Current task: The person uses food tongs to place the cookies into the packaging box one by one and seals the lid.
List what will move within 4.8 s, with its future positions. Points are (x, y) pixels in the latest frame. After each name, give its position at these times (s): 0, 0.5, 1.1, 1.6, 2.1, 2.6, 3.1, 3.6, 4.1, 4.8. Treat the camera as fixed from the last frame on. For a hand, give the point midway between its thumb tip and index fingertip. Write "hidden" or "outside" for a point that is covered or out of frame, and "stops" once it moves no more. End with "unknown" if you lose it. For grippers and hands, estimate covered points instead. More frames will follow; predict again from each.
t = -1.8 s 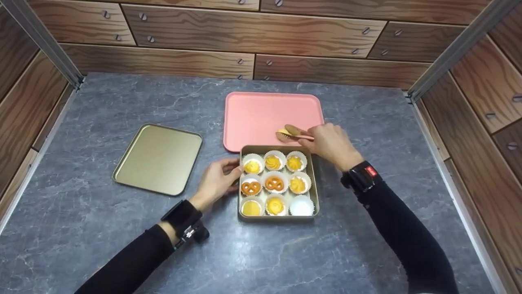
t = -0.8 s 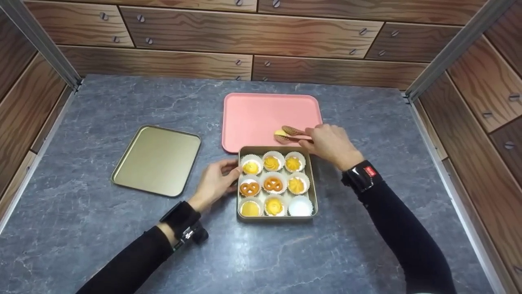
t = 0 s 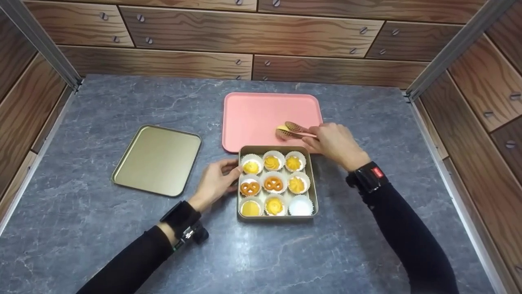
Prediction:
metal food tongs: (307, 133) (312, 136) (318, 143) (322, 149) (328, 166) (328, 188) (327, 197) (324, 199) (322, 198) (330, 170)
round pale yellow cookie: (283, 129) (286, 131) (290, 137) (293, 145) (299, 164) (297, 189) (302, 202) (300, 205) stops
right hand: (314, 143) (320, 147) (324, 152) (330, 158) (341, 172) (340, 193) (339, 201) (337, 205) (337, 205) (338, 178)

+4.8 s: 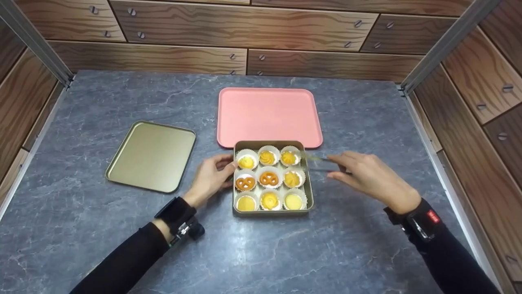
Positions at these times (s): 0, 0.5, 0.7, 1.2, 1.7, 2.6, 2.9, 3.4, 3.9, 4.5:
metal food tongs: (325, 164) (328, 145) (340, 135) (351, 139) (351, 146) stops
left hand: (245, 164) (245, 164) (245, 164) (245, 164) (245, 164) (244, 165) (240, 160) (205, 143) (160, 141) (135, 151)
right hand: (333, 172) (340, 155) (348, 145) (357, 146) (360, 162) (362, 170) (362, 168) (349, 145) (327, 151) (322, 155)

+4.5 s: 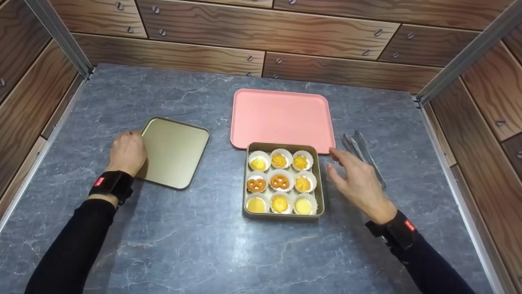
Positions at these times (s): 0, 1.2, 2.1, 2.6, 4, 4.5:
square gold tin lid: (169, 153) (191, 120) (265, 116) (294, 140) (290, 163) (285, 171)
left hand: (149, 146) (173, 133) (237, 128) (256, 143) (254, 150) (257, 157)
right hand: (335, 161) (338, 159) (330, 149) (330, 147) (328, 155) (324, 163)

